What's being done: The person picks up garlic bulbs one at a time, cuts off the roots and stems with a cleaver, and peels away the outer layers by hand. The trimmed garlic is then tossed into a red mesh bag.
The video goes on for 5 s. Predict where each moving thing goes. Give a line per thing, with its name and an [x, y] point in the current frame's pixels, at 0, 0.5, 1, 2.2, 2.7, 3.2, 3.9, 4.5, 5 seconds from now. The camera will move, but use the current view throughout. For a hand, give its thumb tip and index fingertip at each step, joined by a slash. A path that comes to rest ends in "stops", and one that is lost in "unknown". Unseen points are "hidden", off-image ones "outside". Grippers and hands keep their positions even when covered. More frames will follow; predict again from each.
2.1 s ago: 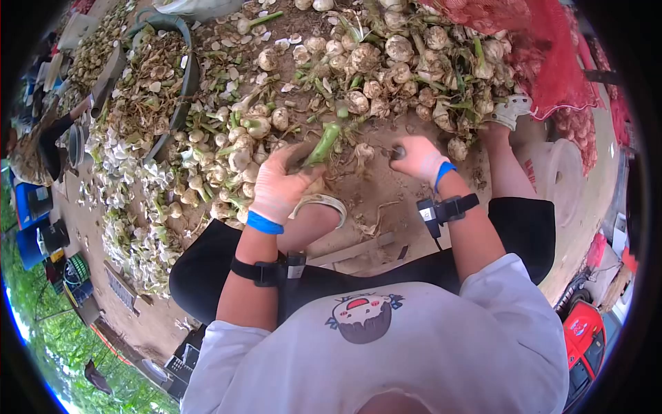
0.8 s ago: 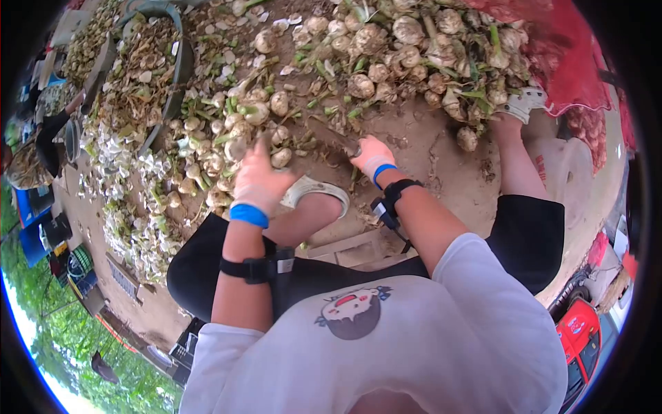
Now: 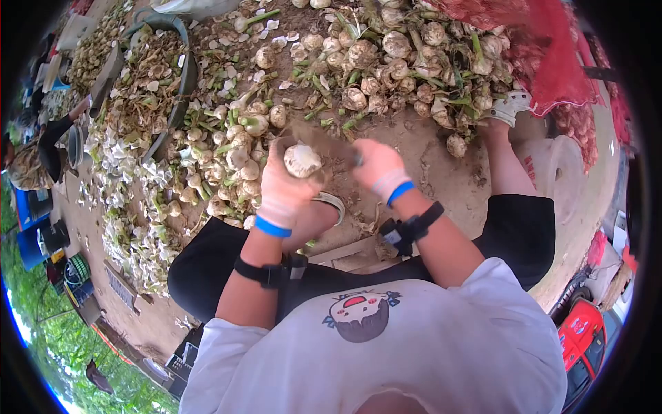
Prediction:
metal cleaver: [325, 143] [317, 137] [358, 116] [372, 127] [320, 121] [322, 135] [300, 166] [322, 109] [335, 97]
small garlic bulb: [302, 160] [235, 153] [234, 155] hidden hidden hidden hidden hidden hidden
large garlic bulb: hidden hidden [375, 117] [306, 158] [239, 163] hidden hidden hidden hidden
dirty garlic bulb: [354, 98] [354, 98] [354, 98] [354, 98] [349, 103] [293, 132] [295, 145] [287, 136] hidden
left hand: [326, 164]/[308, 137] [260, 157]/[230, 135] [324, 162]/[300, 144] [332, 170]/[311, 131] [271, 164]/[231, 138] [314, 146]/[285, 121] [317, 172]/[300, 134] [301, 149]/[286, 122] [294, 157]/[258, 124]
right hand: [354, 165]/[355, 153] [332, 159]/[339, 149] [357, 144]/[370, 138] [372, 143]/[380, 136] [349, 134]/[349, 123] [318, 160]/[309, 136] [339, 163]/[338, 152] [317, 156]/[326, 147] [370, 93]/[365, 86]

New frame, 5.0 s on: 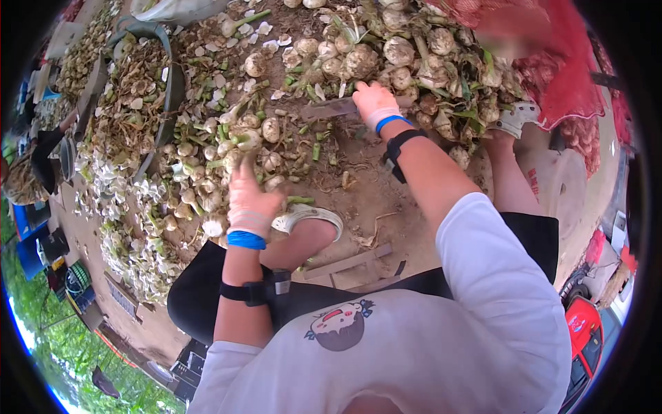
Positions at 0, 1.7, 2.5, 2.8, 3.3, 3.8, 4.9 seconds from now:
metal cleaver: [331, 109] [296, 206] [356, 109] [346, 117] [296, 196] [322, 174] [381, 109]
garlic bulb: hidden [391, 129] [323, 163] [299, 176] [295, 188] [260, 182] hidden
round garlic bulb: hidden hidden hidden [382, 87] [382, 87] [382, 87] [319, 160]
left hand: [288, 185]/[248, 149] [310, 194]/[295, 160] [311, 188]/[283, 148] [321, 190]/[301, 152] [307, 191]/[294, 170] [272, 192]/[249, 158] [337, 196]/[316, 146]
right hand: [369, 104]/[364, 96] [330, 204]/[330, 185] [373, 134]/[373, 123] [330, 176]/[324, 170] [344, 192]/[345, 179] [341, 191]/[346, 179] [348, 137]/[345, 138]

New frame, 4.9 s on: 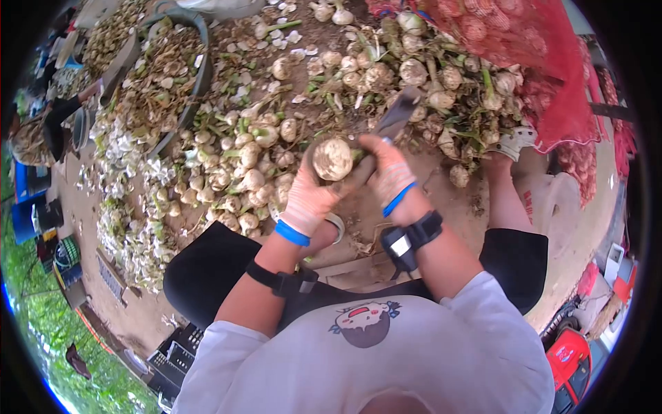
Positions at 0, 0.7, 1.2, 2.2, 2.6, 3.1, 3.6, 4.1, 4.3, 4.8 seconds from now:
metal cleaver: [395, 116] [364, 127] [343, 139] [315, 195] [358, 139] [412, 59] [364, 108] [306, 189] [387, 138] [309, 146]
round garlic bulb: [333, 158] [316, 177] [224, 167] hidden hidden hidden hidden hidden hidden hidden
dirty garlic bulb: hidden hidden hidden hidden hidden hidden [320, 162] [306, 166] [294, 162] [225, 162]
left hand: [354, 178]/[337, 139] [339, 191]/[313, 148] [255, 169]/[220, 146] [334, 196]/[317, 156] [319, 179]/[303, 150] [277, 175]/[239, 137] [343, 184]/[313, 138] [333, 192]/[313, 149] [317, 180]/[296, 143] [258, 164]/[212, 140]
right hand: [364, 136]/[361, 139] [379, 163]/[384, 153] [336, 167]/[347, 160] [352, 195]/[353, 184] [360, 177]/[367, 165] [430, 95]/[438, 87] [344, 159]/[342, 157] [353, 185]/[354, 172] [377, 165]/[381, 155] [328, 169]/[333, 161]

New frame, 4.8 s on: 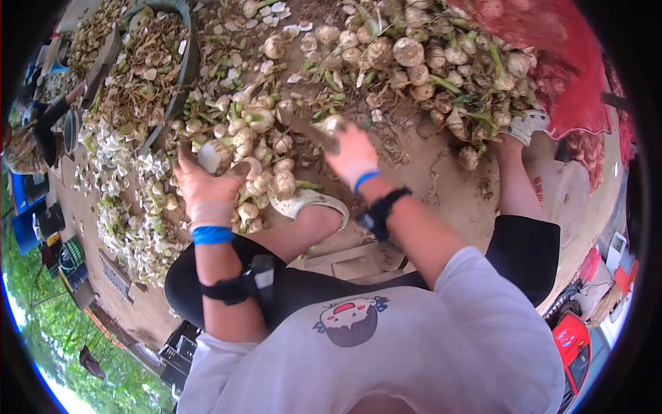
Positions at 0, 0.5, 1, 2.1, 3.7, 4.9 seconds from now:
metal cleaver: [307, 129] [315, 122] [393, 101] [389, 92] [298, 189] [338, 150]
garlic bulb with green stem: [333, 126] [294, 170] [339, 135] [264, 154] hidden hidden
round garlic bulb: [409, 52] [409, 52] [409, 52] [409, 52] [302, 147] hidden
left hand: [251, 157]/[199, 134] [298, 145]/[289, 137] [327, 180]/[332, 151] [292, 176]/[254, 137] [296, 159]/[301, 130] [305, 154]/[305, 139]
right hand: [329, 154]/[334, 144] [318, 169]/[319, 163] [356, 149]/[344, 142] [401, 119]/[405, 110] [337, 183]/[341, 165] [334, 171]/[336, 148]

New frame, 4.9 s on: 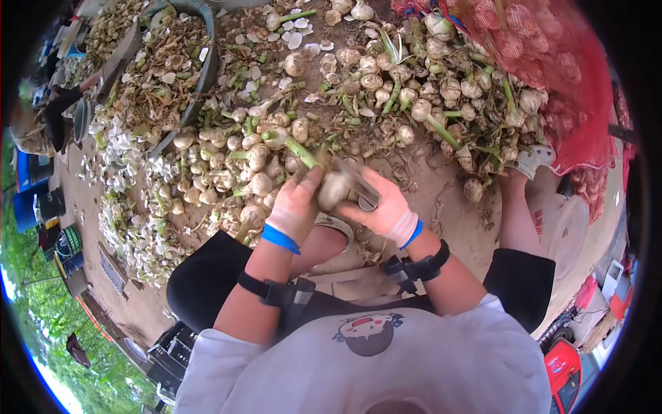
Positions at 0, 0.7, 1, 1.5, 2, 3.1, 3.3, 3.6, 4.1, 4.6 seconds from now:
metal cleaver: [354, 181] [400, 141] [318, 215] [400, 137] [368, 156] [365, 143] [324, 169] [379, 104] [314, 206] [376, 154]
garlic bulb with long stem: [332, 187] [346, 187] [321, 185] [294, 190] hidden hidden hidden hidden hidden hidden
garlic bulb with long stem: [422, 110] [422, 110] [422, 110] [422, 110] [338, 154] [298, 175] [277, 180] hidden hidden hidden
garlic bulb with dry stem: [405, 135] [405, 135] [405, 135] [405, 135] [405, 135] [405, 135] [405, 135] [373, 151] [318, 180] [310, 197]
left hand: [320, 180]/[320, 164] [338, 196]/[328, 167] [321, 197]/[329, 170] [312, 196]/[293, 167] [325, 175]/[313, 150] [322, 185]/[282, 147] [292, 182]/[270, 149] [301, 179]/[253, 140] [339, 198]/[314, 158] [331, 204]/[316, 172]
right hand: [348, 201]/[351, 179] [362, 199]/[365, 193] [355, 213]/[359, 196] [409, 163]/[414, 157] [354, 197]/[359, 185] [360, 190]/[365, 183] [327, 203]/[332, 197] [379, 132]/[390, 128] [353, 205]/[354, 186] [387, 186]/[391, 174]

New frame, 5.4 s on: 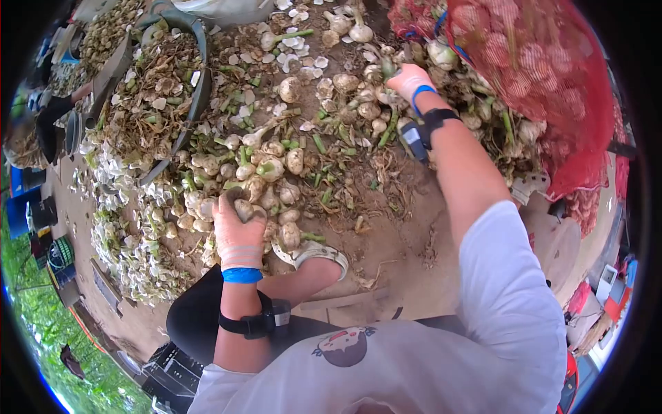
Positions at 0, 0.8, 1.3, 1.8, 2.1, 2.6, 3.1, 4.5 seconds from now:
metal cleaver: [388, 65] outside [373, 106] [349, 116] [362, 144] [384, 138] [412, 132] [505, 261]
garlic bulb with dry stem: [244, 209] [227, 206] hidden hidden hidden hidden hidden hidden
large garlic bulb: hidden hidden hidden hidden hidden hidden [364, 130] [415, 296]
left hand: [258, 210]/[238, 191] [229, 219]/[211, 192] [268, 206]/[231, 180] [327, 225]/[305, 195] [327, 216]/[307, 187] [320, 223]/[300, 194] [333, 215]/[313, 183] [404, 302]/[401, 253]
right hand: [389, 81]/[397, 75] outside [375, 139]/[389, 136] [374, 137]/[379, 131] [382, 135]/[388, 132] [365, 55]/[372, 52] [385, 180]/[387, 171] [438, 314]/[436, 288]

